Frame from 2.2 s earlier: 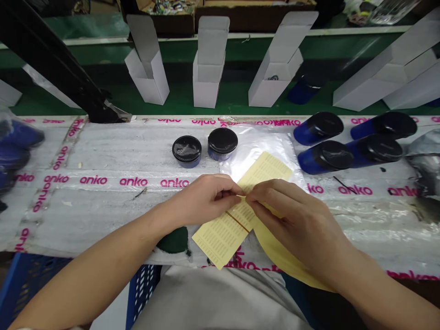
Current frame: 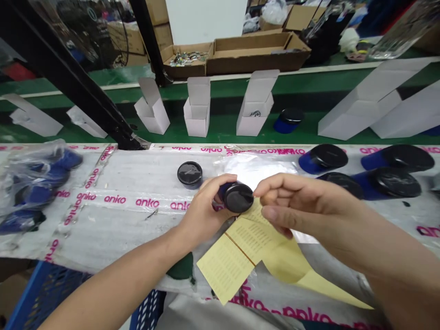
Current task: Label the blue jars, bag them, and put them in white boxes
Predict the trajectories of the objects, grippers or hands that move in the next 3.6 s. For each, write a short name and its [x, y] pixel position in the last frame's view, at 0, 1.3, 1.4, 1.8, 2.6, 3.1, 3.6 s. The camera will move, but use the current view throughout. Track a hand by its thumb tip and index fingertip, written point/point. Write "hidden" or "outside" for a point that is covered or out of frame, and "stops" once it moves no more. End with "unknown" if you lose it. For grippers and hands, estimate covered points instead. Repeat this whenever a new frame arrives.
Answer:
left hand: [241, 208]/[237, 179] [242, 210]/[239, 182] [242, 210]/[239, 182] [242, 211]/[239, 183] [241, 211]/[237, 182] [221, 208]/[231, 175] [21, 215]/outside
right hand: [255, 205]/[252, 198] [265, 216]/[241, 207] [266, 216]/[240, 207] [266, 219]/[238, 200] [243, 197]/[239, 186] [225, 201]/[220, 180] [148, 181]/[135, 174]

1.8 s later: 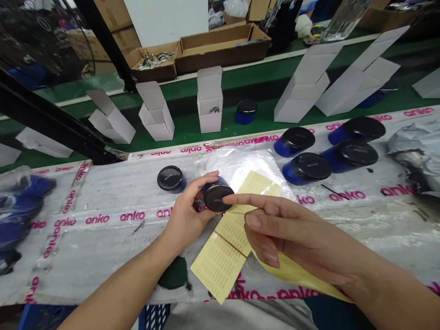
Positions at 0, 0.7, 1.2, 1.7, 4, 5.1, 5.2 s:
small blue jar with black lid: [217, 196] [217, 196] [202, 194] hidden [168, 174] stops
blue jar in clear bag: hidden hidden hidden outside [104, 119] [79, 118] [79, 118]
blue jar in clear bag: hidden hidden hidden hidden hidden outside [10, 231]
left hand: [225, 208]/[218, 180] [225, 208]/[216, 180] [202, 210]/[206, 175] outside [82, 128]/[77, 119] outside unknown
right hand: [240, 214]/[219, 198] [223, 194]/[218, 183] [208, 200]/[200, 181] [127, 195]/[111, 191] [120, 135]/[120, 138] [21, 230]/[10, 220] [52, 229]/[31, 227]

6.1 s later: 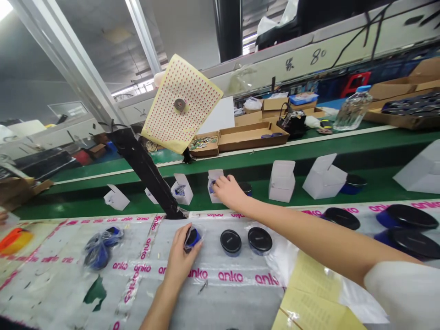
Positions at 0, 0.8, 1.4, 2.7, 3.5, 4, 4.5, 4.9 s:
yellow label sheet: [313, 298] [313, 298] [313, 298] [317, 297] [311, 306] [318, 312] [326, 323] [309, 318]
small blue jar with black lid: [260, 241] [260, 241] [261, 240] [220, 231] stops
blue jar in clear bag: [192, 238] [219, 212] [274, 178] [264, 188] stops
left hand: [198, 242]/[193, 225] [227, 219]/[209, 191] [270, 253]/[268, 223] [292, 271]/[294, 264] [303, 293]/[307, 295] [307, 302]/[312, 289] [306, 303]/[313, 280] [249, 223]/[243, 217]
right hand: [214, 197]/[212, 187] [225, 230]/[210, 201] [270, 182]/[268, 174] [331, 281]/[315, 272] [328, 310]/[308, 300] [322, 298]/[316, 301] [319, 292]/[314, 296] [327, 283]/[316, 267]

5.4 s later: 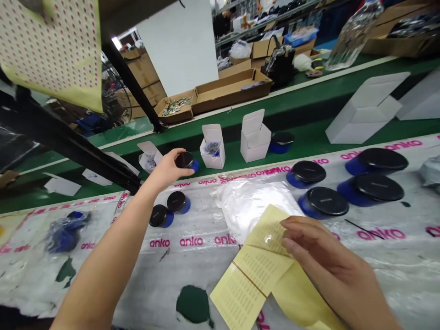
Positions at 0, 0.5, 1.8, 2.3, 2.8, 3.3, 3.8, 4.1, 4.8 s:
small blue jar with black lid: [186, 162] [215, 214] [224, 233] [223, 234] [223, 234] [225, 234] stops
left hand: [194, 172]/[188, 153] [231, 237]/[209, 209] [233, 247]/[235, 218] [231, 247]/[236, 219] [233, 246]/[236, 220] [233, 247]/[237, 221] [227, 250]/[236, 219] [228, 243]/[236, 220] [228, 249]/[236, 218]
right hand: [286, 238]/[280, 232] [246, 250]/[240, 209] [243, 247]/[235, 246] [239, 252]/[229, 245] [238, 255]/[231, 242] [235, 260]/[230, 240] [234, 266]/[232, 242] [235, 268]/[232, 243] [234, 263]/[230, 240]

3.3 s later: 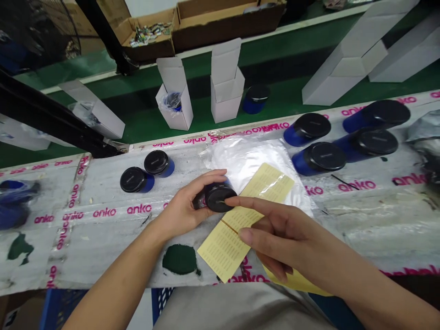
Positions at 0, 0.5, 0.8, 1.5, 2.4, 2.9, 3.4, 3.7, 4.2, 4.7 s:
yellow label sheet: [241, 223] [241, 223] [241, 223] [241, 223] [241, 223] [247, 226] [258, 228] [256, 225] [247, 230] [247, 230]
small blue jar with black lid: [217, 196] [222, 196] [221, 194] [220, 194] [218, 188] [196, 180] stops
clear plastic bag: hidden hidden hidden hidden hidden hidden hidden [239, 165] [240, 169] [251, 167]
left hand: [223, 208]/[230, 181] [217, 212]/[230, 179] [218, 205]/[230, 180] [218, 210]/[231, 178] [208, 193]/[217, 172] [207, 190]/[202, 161] [245, 231]/[267, 216] [244, 235]/[267, 242] [237, 165]/[239, 157] [250, 154]/[251, 136]
right hand: [232, 224]/[220, 201] [230, 229]/[221, 203] [231, 232]/[222, 204] [230, 227]/[219, 201] [222, 190]/[210, 178] [263, 176]/[254, 175] [254, 176]/[253, 183] [247, 164]/[241, 161] [247, 154]/[246, 161] [254, 146]/[247, 126]

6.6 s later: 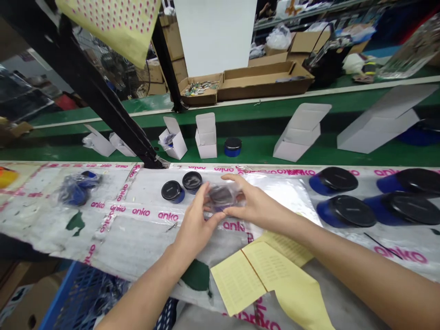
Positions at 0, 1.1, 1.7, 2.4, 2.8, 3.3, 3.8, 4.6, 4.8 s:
small blue jar with black lid: [221, 197] [212, 154] [193, 140] [186, 140] stops
small blue jar with black lid: [232, 147] [232, 147] [232, 147] [217, 151] [236, 200] stops
clear plastic bag: [223, 197] [208, 149] [191, 139] [185, 139] stops
left hand: [223, 211]/[210, 183] [192, 165]/[195, 161] [201, 185]/[201, 169] [206, 181]/[203, 165] [244, 222]/[237, 176] [272, 255]/[293, 236] [266, 245]/[276, 237] [280, 271]/[284, 238] [272, 262]/[283, 237]
right hand: [224, 206]/[220, 180] [207, 166]/[206, 159] [190, 151]/[190, 144] [217, 164]/[207, 146] [241, 215]/[226, 189] [284, 256]/[276, 255] [287, 266]/[270, 260] [283, 256]/[275, 254] [283, 254]/[276, 252]

